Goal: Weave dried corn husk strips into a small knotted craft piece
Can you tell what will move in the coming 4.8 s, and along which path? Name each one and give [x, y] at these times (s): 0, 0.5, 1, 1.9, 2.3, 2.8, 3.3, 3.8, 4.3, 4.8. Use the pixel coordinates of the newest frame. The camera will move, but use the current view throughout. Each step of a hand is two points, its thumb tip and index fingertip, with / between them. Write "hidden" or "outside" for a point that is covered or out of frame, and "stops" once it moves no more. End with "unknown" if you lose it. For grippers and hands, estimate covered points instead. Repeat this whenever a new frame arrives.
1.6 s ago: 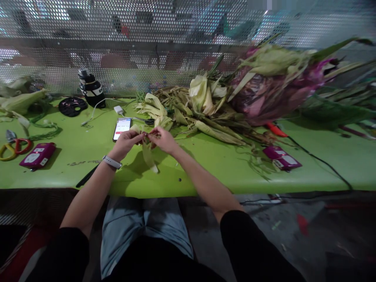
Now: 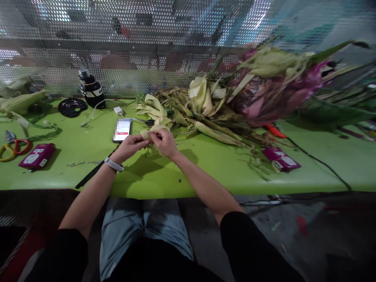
knotted corn husk strips: [149, 137] [148, 139] [150, 146] [151, 142] [147, 137] stops
left hand: [150, 143]/[151, 142] [145, 137]/[144, 139] [152, 153]/[151, 151] [154, 148]/[149, 152] [143, 135]/[140, 139] [141, 132]/[136, 136] [147, 140]/[143, 138] [147, 144]/[143, 139] [146, 141]/[144, 139] [146, 140]/[143, 138]
right hand: [148, 133]/[149, 137] [155, 142]/[153, 131] [150, 144]/[146, 142] [149, 132]/[152, 136] [151, 139]/[148, 134] [164, 127]/[161, 126] [157, 127]/[153, 122] [147, 139]/[144, 138] [149, 138]/[146, 136] [150, 136]/[143, 129]

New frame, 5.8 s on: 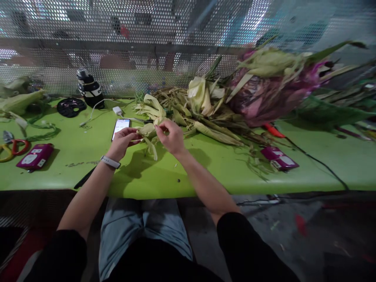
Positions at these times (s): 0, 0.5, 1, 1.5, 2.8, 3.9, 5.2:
right hand: [154, 128]/[154, 129] [143, 136]/[144, 139] [153, 127]/[152, 130] [147, 136]/[143, 136] [146, 138]/[142, 136] [147, 140]/[141, 136] [149, 129]/[150, 131]

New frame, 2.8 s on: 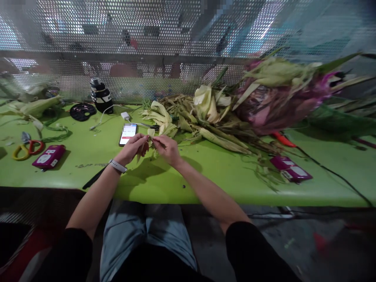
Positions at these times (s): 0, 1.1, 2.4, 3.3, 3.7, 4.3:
left hand: [148, 137]/[146, 141] [147, 137]/[146, 137] [147, 138]/[145, 131] [151, 140]/[146, 133] [148, 135]/[147, 142] [153, 142]/[148, 144]
right hand: [153, 142]/[149, 140] [154, 144]/[148, 140] [156, 134]/[157, 136] [152, 139]/[155, 145] stops

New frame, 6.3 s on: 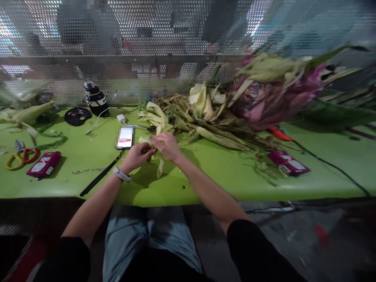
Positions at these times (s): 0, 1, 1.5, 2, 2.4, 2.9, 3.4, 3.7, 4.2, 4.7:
knotted corn husk strips: [154, 148] [143, 145] [142, 148] [145, 144] [147, 143] [149, 143] [148, 143] [150, 143] stops
left hand: [158, 152]/[153, 155] [142, 136]/[148, 139] [143, 136]/[144, 138] [142, 135]/[143, 140] [142, 135]/[143, 140] [148, 146]/[148, 142] [147, 145]/[146, 146] [150, 147]/[145, 151] [149, 148]/[147, 153] unknown
right hand: [149, 139]/[153, 145] [139, 153]/[143, 156] [139, 157]/[145, 160] [151, 144]/[149, 135] [154, 140]/[151, 141] [156, 143]/[156, 141] [152, 140]/[156, 144] [154, 138]/[159, 143] [152, 139]/[157, 144] [157, 137]/[162, 142]

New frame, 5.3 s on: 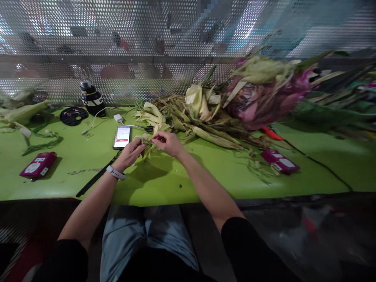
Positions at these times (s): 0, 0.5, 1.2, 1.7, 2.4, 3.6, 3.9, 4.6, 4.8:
left hand: [146, 146]/[146, 149] [142, 142]/[143, 149] [144, 145]/[144, 150] [142, 144]/[143, 150] [146, 147]/[147, 150] [144, 142]/[143, 142] stops
right hand: [151, 141]/[153, 142] [148, 143]/[153, 141] [147, 143]/[147, 143] stops

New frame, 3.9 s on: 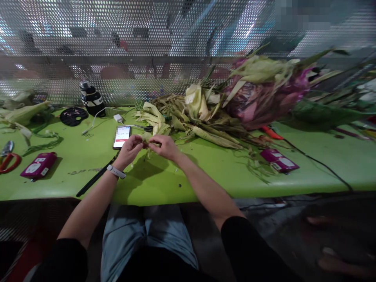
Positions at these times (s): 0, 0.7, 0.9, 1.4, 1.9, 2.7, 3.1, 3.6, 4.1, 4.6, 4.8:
right hand: [148, 145]/[147, 144] [147, 145]/[146, 146] [148, 143]/[147, 143] [149, 143]/[147, 141] [146, 145]/[146, 145] [148, 145]/[149, 147] [148, 141]/[149, 144] [147, 145]/[149, 145] [146, 148]/[147, 147] [150, 138]/[150, 142] [149, 136]/[149, 139]

